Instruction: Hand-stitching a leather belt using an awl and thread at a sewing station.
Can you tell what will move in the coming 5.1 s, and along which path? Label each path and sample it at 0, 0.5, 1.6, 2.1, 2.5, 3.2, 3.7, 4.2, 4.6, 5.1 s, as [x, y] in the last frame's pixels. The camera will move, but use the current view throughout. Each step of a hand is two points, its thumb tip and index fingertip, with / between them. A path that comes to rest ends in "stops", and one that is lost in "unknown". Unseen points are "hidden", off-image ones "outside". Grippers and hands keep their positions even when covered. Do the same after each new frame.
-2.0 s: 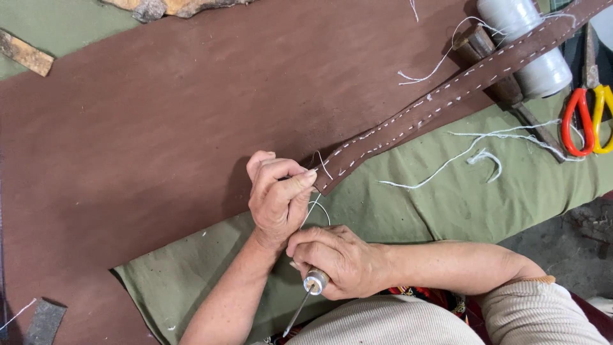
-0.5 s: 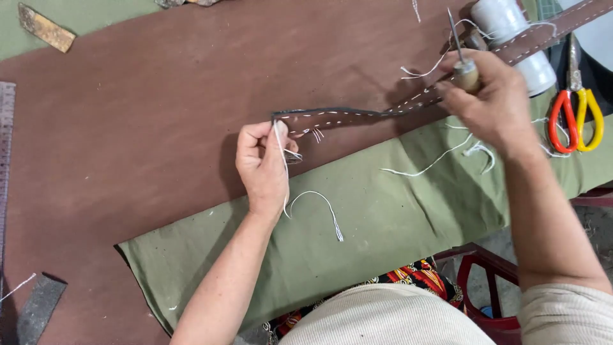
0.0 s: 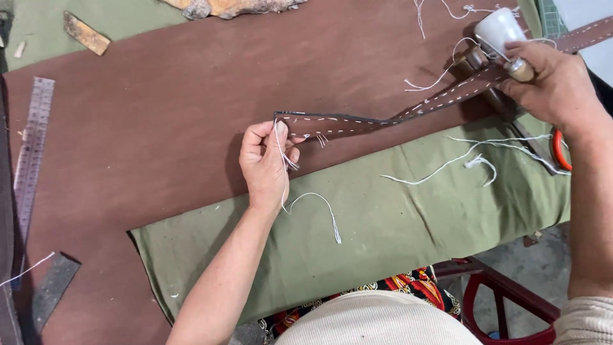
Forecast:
brown leather belt with white stitching: [441, 99] [439, 196] [409, 227] [409, 184] [415, 187] [404, 173] [401, 179] [399, 178] [396, 154] [382, 159]
wooden-handled awl: [515, 66] hidden [395, 113] [410, 70] [427, 56] [401, 67] [417, 41] [422, 96] [435, 95] [410, 150]
left hand: [281, 126]/[279, 132] [288, 122]/[285, 125] [211, 63]/[210, 59] [348, 131]/[347, 124] [364, 156]/[365, 165] [351, 97]/[349, 102] [347, 105]/[345, 97] [348, 106]/[344, 96] [332, 87]/[328, 87] [339, 100]/[327, 94]

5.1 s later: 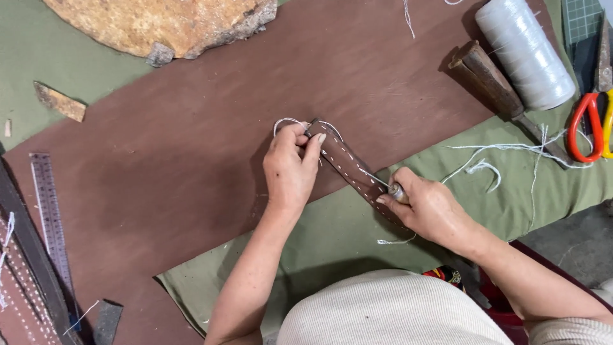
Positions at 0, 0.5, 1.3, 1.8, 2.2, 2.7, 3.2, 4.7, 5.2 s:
brown leather belt with white stitching: [372, 190] [366, 187] [379, 206] [378, 227] [369, 222] [367, 227] [369, 235] stops
wooden-handled awl: [396, 191] [392, 188] [375, 181] [390, 174] [399, 123] [402, 108] stops
scissors with red and yellow handles: [601, 96] [601, 96] [601, 96] [601, 96] [601, 96] [596, 88] outside [421, 199] [418, 197]
left hand: [320, 137]/[306, 131] [318, 138]/[309, 126] [293, 175]/[292, 171] [316, 150]/[323, 149] [320, 148]/[326, 148] [324, 153]/[331, 154] [347, 174]/[351, 167] [356, 186]/[356, 187] [355, 185]/[354, 187]
right hand: [384, 204]/[395, 191] [382, 203]/[390, 188] [365, 197]/[367, 181] [374, 189]/[377, 170] [437, 135]/[441, 116] [585, 124]/[608, 97] [578, 197]/[607, 129] [422, 242]/[423, 170] [417, 236]/[421, 172]

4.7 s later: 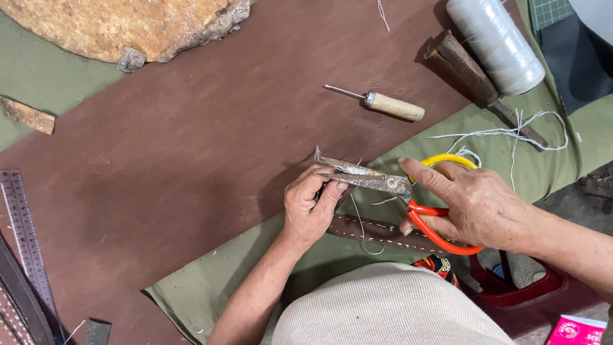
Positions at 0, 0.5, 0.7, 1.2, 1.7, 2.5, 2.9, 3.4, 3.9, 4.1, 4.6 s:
brown leather belt with white stitching: [362, 229] [362, 230] [362, 230] [362, 231] [363, 233] [361, 241] [358, 246] [359, 233] [367, 212] [376, 230] [377, 229]
scissors with red and yellow handles: [406, 189] [403, 187] [402, 186] [399, 189] [443, 144] [557, 77] [549, 86] stops
left hand: [342, 180]/[342, 181] [341, 179]/[340, 181] [340, 178]/[341, 179] [344, 178]/[343, 178] [340, 179]/[342, 171] [310, 169]/[312, 166] [318, 169]/[320, 171] [304, 158]/[306, 165] [297, 154]/[299, 154] [297, 158]/[299, 159] [293, 154]/[295, 158]
right hand: [410, 231]/[406, 160] [405, 225]/[405, 162] [404, 221]/[404, 161] [408, 209]/[400, 170] [441, 181]/[450, 127] [557, 84]/[564, 65] [326, 164]/[324, 158] [341, 142]/[330, 138] [384, 240]/[382, 218] [398, 244]/[397, 243] [456, 189]/[457, 183]

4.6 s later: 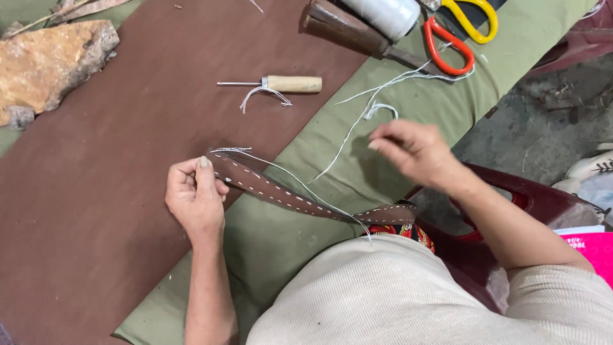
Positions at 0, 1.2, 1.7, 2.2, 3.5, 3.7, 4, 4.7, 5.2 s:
brown leather belt with white stitching: [311, 206] [295, 212] [275, 212] [263, 201] [256, 198] [258, 199] [243, 195] [248, 216] [257, 228]
wooden-handled awl: [276, 83] [291, 72] [300, 68] [253, 113] [249, 118] [237, 128] [216, 139] [180, 160] [185, 165]
rusty iron socket chisel: [369, 40] [369, 40] [369, 40] [369, 40] [369, 40] [369, 40] [369, 40] [349, 23] [265, 58]
left hand: [202, 160]/[206, 163] [203, 162]/[208, 167] [211, 162]/[208, 157] [212, 158]/[203, 154] [215, 159]/[201, 155] [216, 161]/[200, 154] [191, 166]/[174, 138] [188, 159]/[177, 144] [197, 167]/[181, 149]
right hand: [369, 144]/[368, 138] [306, 75]/[313, 52] [278, 75]/[284, 63] [234, 117]/[235, 117] [229, 126]/[234, 135] [214, 145]/[214, 133] [193, 157]/[198, 140] [336, 43]/[343, 14] [260, 98]/[242, 35]

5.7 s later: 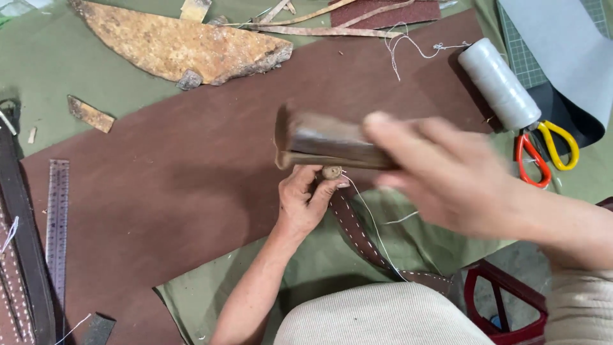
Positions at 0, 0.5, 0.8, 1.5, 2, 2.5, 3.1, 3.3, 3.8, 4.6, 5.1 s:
wooden-handled awl: [331, 172] [330, 170] [328, 171] [349, 174] [361, 186] [362, 186] [365, 184] [359, 214] [358, 204] [369, 182] [370, 196]
rusty iron socket chisel: [369, 149] [396, 121] [431, 109] [428, 120] stops
left hand: [341, 181]/[333, 182] [340, 178]/[334, 159] [344, 179]/[335, 158] [312, 183]/[303, 173] [323, 181]/[316, 175] [322, 180]/[319, 174] [321, 181]/[320, 177] [325, 184]/[323, 179] stops
right hand: [394, 184]/[390, 128] [398, 152]/[405, 99] [419, 119]/[427, 91] [360, 189]/[345, 175] [382, 210]/[378, 205] [375, 211]/[381, 190] [387, 206]/[373, 199] [381, 194]/[368, 182] [368, 218]/[366, 200] [373, 193]/[368, 186] [374, 207]/[370, 194]

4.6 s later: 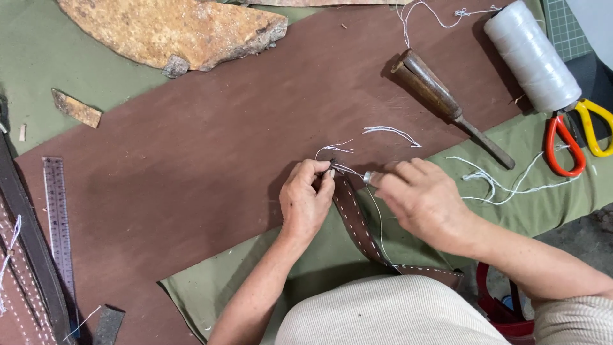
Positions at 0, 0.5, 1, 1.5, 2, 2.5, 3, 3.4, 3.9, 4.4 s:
wooden-handled awl: [374, 179] [375, 193] [379, 185] [372, 189] [377, 195] [376, 201] [378, 195] [376, 205] [373, 195] [371, 198]
right hand: [378, 192]/[373, 184] [379, 205]/[375, 191] [384, 195]/[382, 184] [375, 204]/[368, 193] [384, 206]/[381, 192] [387, 194]/[375, 208] [383, 210]/[386, 195] [390, 201]/[380, 223] [376, 204]/[375, 200] [368, 210]/[373, 196]

